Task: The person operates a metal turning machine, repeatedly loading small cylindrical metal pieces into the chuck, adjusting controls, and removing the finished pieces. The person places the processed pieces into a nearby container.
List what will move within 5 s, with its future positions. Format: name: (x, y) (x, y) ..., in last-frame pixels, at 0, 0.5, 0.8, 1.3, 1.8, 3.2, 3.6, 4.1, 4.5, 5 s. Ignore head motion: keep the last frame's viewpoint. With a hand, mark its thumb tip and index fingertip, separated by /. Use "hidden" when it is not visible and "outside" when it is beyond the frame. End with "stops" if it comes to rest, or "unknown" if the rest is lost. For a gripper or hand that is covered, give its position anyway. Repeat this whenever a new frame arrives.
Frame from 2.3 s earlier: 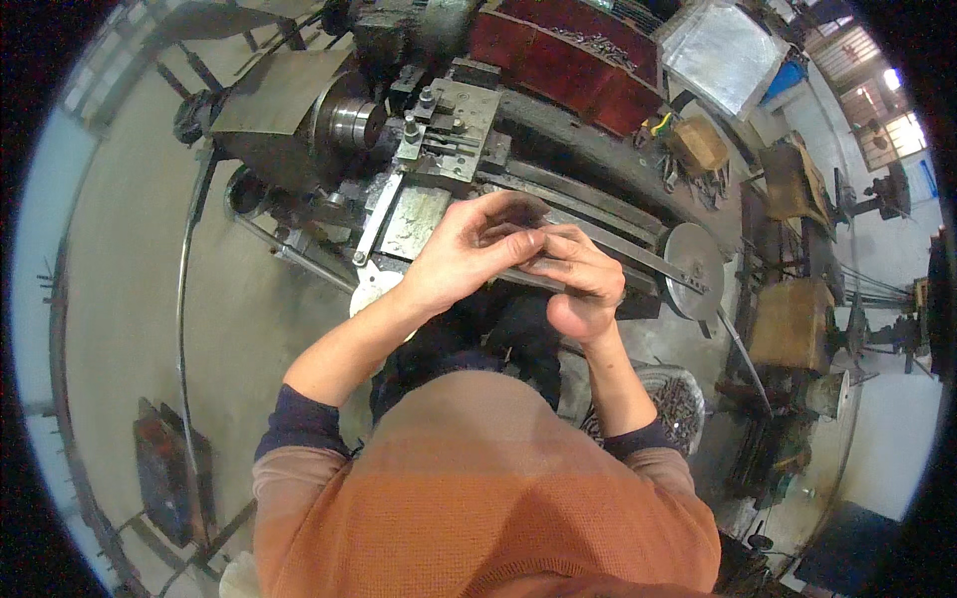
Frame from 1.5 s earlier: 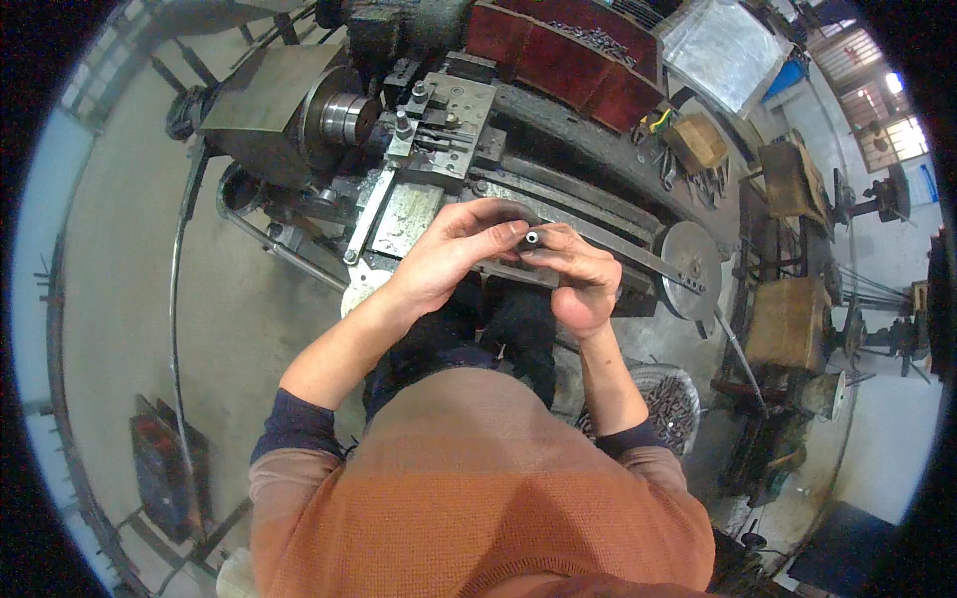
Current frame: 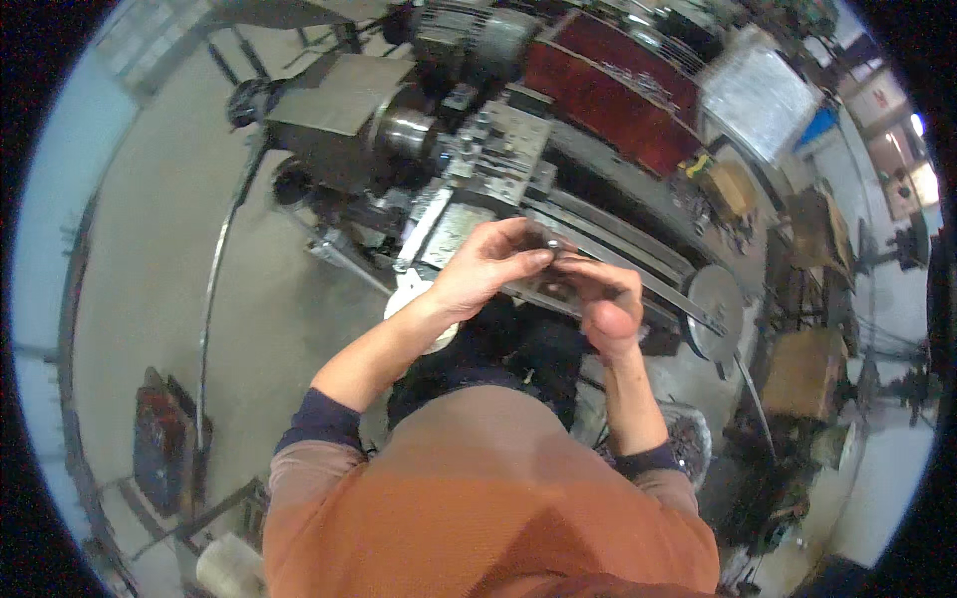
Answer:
small cylindrical metal piece: (552, 247) (288, 119) (302, 109) (309, 111) (309, 111) (603, 226) (618, 162) (621, 147) (624, 134) hidden
left hand: (552, 256)/(561, 245) (295, 118)/(292, 112) (303, 115)/(302, 101) (257, 143)/(253, 122) (276, 125)/(269, 119) (441, 223)/(441, 220) (376, 241)/(372, 233) (372, 236)/(364, 236) stops
right hand: (592, 301)/(562, 268) (602, 323)/(576, 287) (605, 314)/(589, 292) (618, 320)/(596, 298) (620, 326)/(596, 299) (619, 244)/(612, 226) (618, 177)/(623, 162) (609, 176)/(612, 166) (627, 159)/(632, 148) (632, 240)/(643, 211)

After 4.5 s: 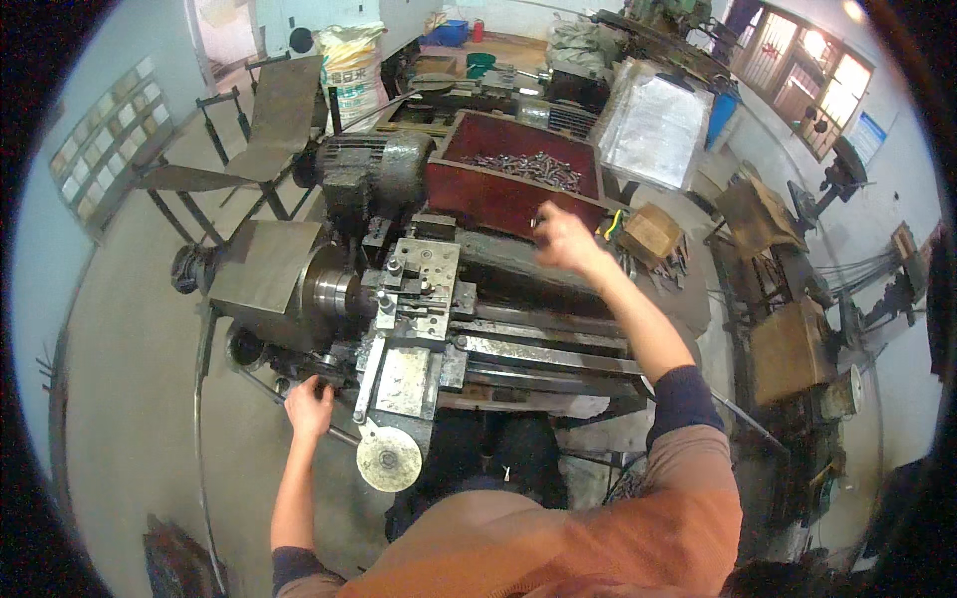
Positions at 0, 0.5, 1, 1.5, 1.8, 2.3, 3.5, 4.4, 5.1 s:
small cylindrical metal piece: hidden hidden hidden hidden hidden (625, 480) (561, 436) (411, 381) (370, 292)
left hand: (329, 385)/(321, 386) (327, 382)/(322, 380) (308, 368)/(299, 361) (306, 376)/(301, 370) (308, 369)/(304, 369) (295, 368)/(284, 359) (524, 424)/(517, 433) (376, 397)/(379, 398) (216, 466)/(203, 462)
right hand: (540, 252)/(543, 239) (565, 328)/(568, 298) (650, 493)/(658, 487) (677, 470)/(684, 464) (652, 473)/(656, 463) (627, 488)/(627, 477) (582, 475)/(570, 442) (432, 396)/(419, 384) (386, 300)/(379, 292)

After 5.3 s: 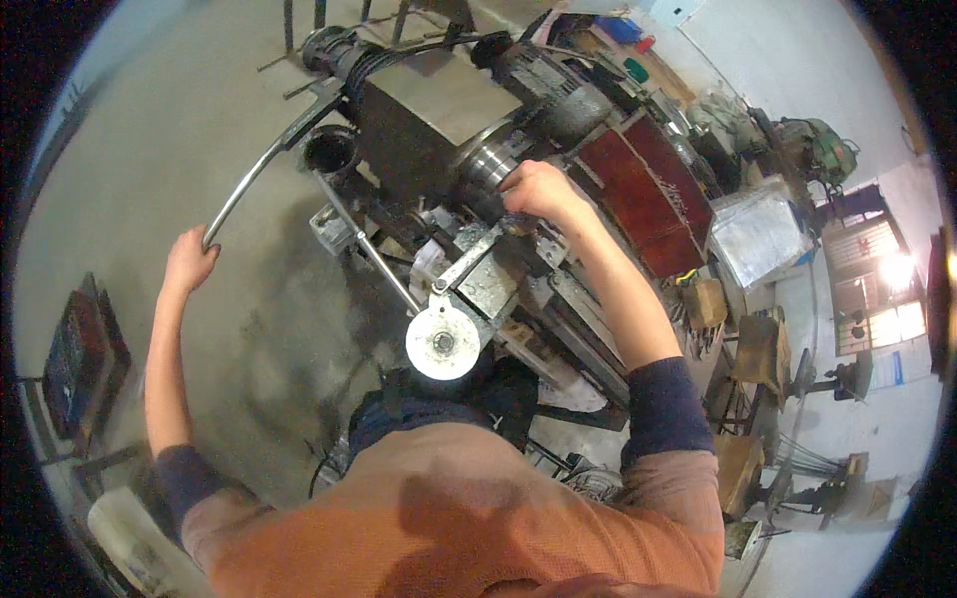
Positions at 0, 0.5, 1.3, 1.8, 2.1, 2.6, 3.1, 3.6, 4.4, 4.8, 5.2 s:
long steel chuck lever: (242, 187) (201, 151) (213, 165) stops
steel feed lever with pale disc: (369, 254) (369, 254) (369, 254) (376, 255) (375, 266) (381, 265) (357, 259) (332, 314) (307, 313) (324, 312) (324, 312)
steel feed lever with grey disc: (681, 486) (681, 486) (681, 486) (674, 475) (652, 483) (649, 479) (670, 481) (652, 480) (682, 473) (693, 480) (693, 480)
steel tool carriage: (546, 219) (546, 219) (546, 219) (551, 225) (549, 223) (554, 223) (552, 222) (549, 238) (557, 233) (538, 245) (538, 245)
left hand: (212, 248)/(202, 242) (159, 179)/(161, 176) (298, 205)/(298, 204) (323, 177)/(319, 191) (334, 187)/(334, 187) (333, 186)/(332, 187) (297, 183)/(295, 188) (243, 272)/(244, 272) (211, 263)/(197, 257) (325, 221)/(315, 212) (321, 229)/(317, 220)
right hand: (514, 202)/(509, 188) (523, 207)/(520, 194) (661, 402)/(668, 387) (667, 481)/(672, 482) (640, 497)/(645, 501) (634, 492)/(640, 499) (662, 475)/(667, 482) (636, 494)/(640, 503) (672, 476)/(676, 481) (652, 479)/(669, 477) (680, 444)/(688, 437)

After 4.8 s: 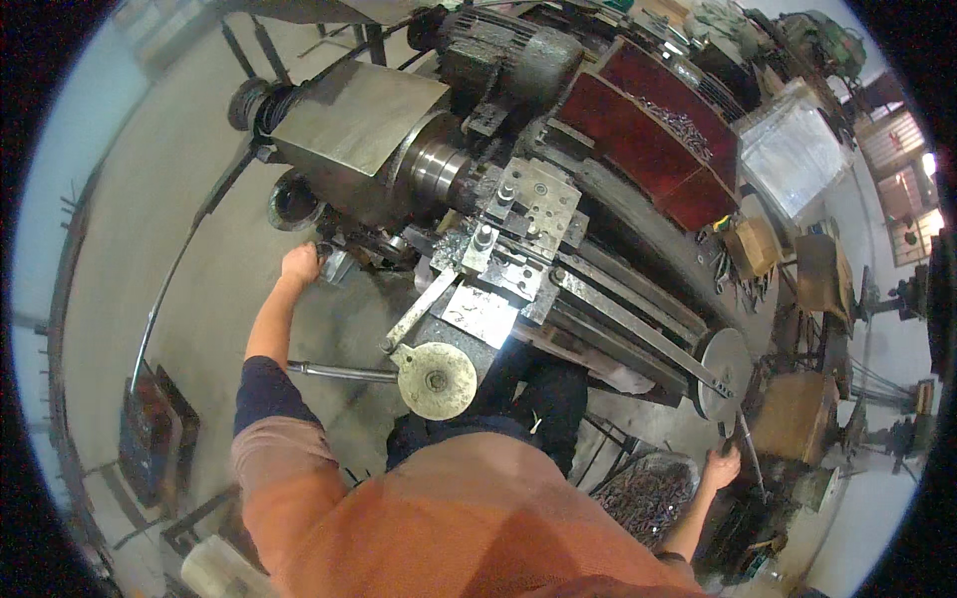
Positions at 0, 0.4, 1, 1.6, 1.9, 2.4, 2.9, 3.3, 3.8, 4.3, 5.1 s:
small cylindrical metal piece: hidden hidden hidden (456, 217) (485, 236) (477, 187) (466, 183) (481, 185) hidden hidden hidden
long steel chuck lever: (176, 262) (176, 262) (170, 269) (199, 317) (199, 317) (199, 317) (217, 271) (177, 249) (174, 278) stops
steel feed lever with pale disc: (336, 372) (336, 372) (336, 372) (336, 372) (336, 372) (336, 372) (336, 372) (336, 372) (336, 372) (336, 372) (318, 363)
steel feed lever with grey disc: (751, 451) (751, 451) (751, 451) (751, 451) (751, 451) (751, 451) (751, 451) (751, 451) (751, 451) (750, 442) (707, 462)
left hand: (321, 257)/(310, 251) (323, 265)/(317, 256) (162, 280)/(157, 286) (275, 268)/(280, 264) (478, 231)/(502, 245) (299, 216)/(303, 217) (221, 320)/(209, 317) (162, 276)/(163, 274) (313, 267)/(308, 257) (267, 297)/(260, 285) (235, 310)/(235, 303)
right hand: (716, 452)/(734, 447) (739, 417)/(748, 408) (467, 189)/(466, 180) (496, 252)/(465, 229) (505, 290)/(482, 257) (500, 202)/(490, 188) (480, 190)/(472, 178) (484, 183)/(488, 177) (690, 308)/(688, 284) (744, 448)/(748, 447) (697, 472)/(702, 475)

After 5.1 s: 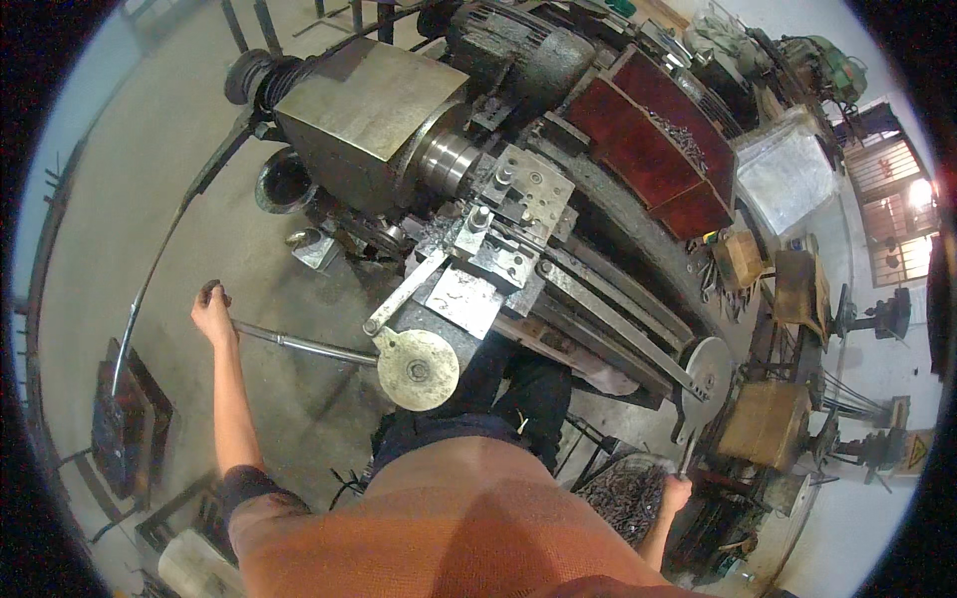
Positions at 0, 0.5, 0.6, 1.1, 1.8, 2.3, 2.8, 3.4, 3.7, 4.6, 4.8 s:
small cylindrical metal piece: hidden hidden hidden hidden hidden hidden hidden hidden (520, 272) (572, 320) (604, 288)
long steel chuck lever: (162, 251) (162, 251) (162, 251) (162, 251) (162, 251) (162, 251) (162, 251) (204, 255) (203, 245) stops
steel feed lever with pale disc: (299, 344) (318, 344) (326, 325) (344, 295) (326, 275) stops
steel feed lever with grey disc: (683, 466) (702, 458) (708, 457) (683, 464) (727, 468) stops
steel tool carriage: (511, 221) (510, 218) (517, 212) (524, 199) stops
left hand: (217, 287)/(217, 280) (236, 295)/(242, 293) (255, 264)/(262, 265) (294, 208)/(299, 214) (274, 213)/(274, 219) (309, 243)/(299, 243) (253, 226)/(248, 219) (209, 270)/(193, 282) (276, 265)/(276, 246) (560, 327)/(574, 313) (528, 313)/(541, 299)
right hand: (673, 476)/(678, 479) (696, 463)/(702, 470) (704, 458)/(709, 463) (670, 474)/(678, 481) (705, 447)/(724, 445) (662, 442)/(669, 434) (617, 255)/(619, 219) (464, 186)/(467, 172) (538, 336)/(521, 291) (576, 379)/(565, 339) (609, 339)/(602, 306)

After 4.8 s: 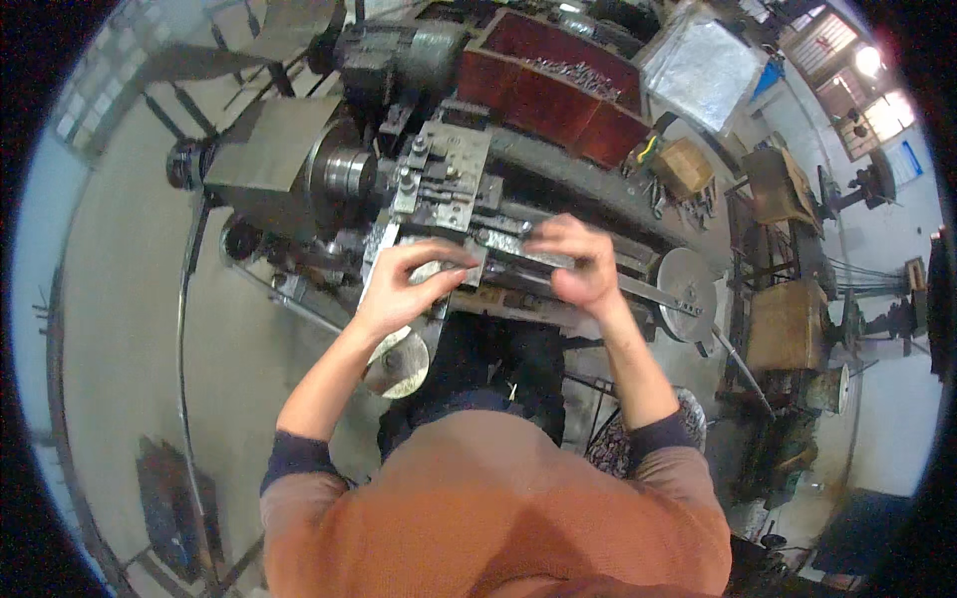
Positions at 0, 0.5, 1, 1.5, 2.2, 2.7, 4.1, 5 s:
small cylindrical metal piece: hidden hidden (641, 408) (651, 389) (479, 293) (359, 363) (406, 416) (392, 179)
long steel chuck lever: (182, 299) (182, 299) (182, 299) (182, 299) (182, 299) (182, 299) (182, 299) (186, 322)
left hand: (459, 274)/(468, 259) (311, 284)/(309, 278) (304, 270)/(296, 261) (316, 280)/(313, 270) (472, 304)/(452, 306) (358, 363)/(355, 369) (410, 426)/(404, 415) (184, 366)/(169, 351)
right hand: (551, 275)/(532, 247) (633, 242)/(628, 211) (636, 415)/(641, 404) (645, 410)/(649, 390) (502, 342)/(475, 312) (409, 373)/(374, 375) (449, 401)/(419, 410) (407, 191)/(396, 178)

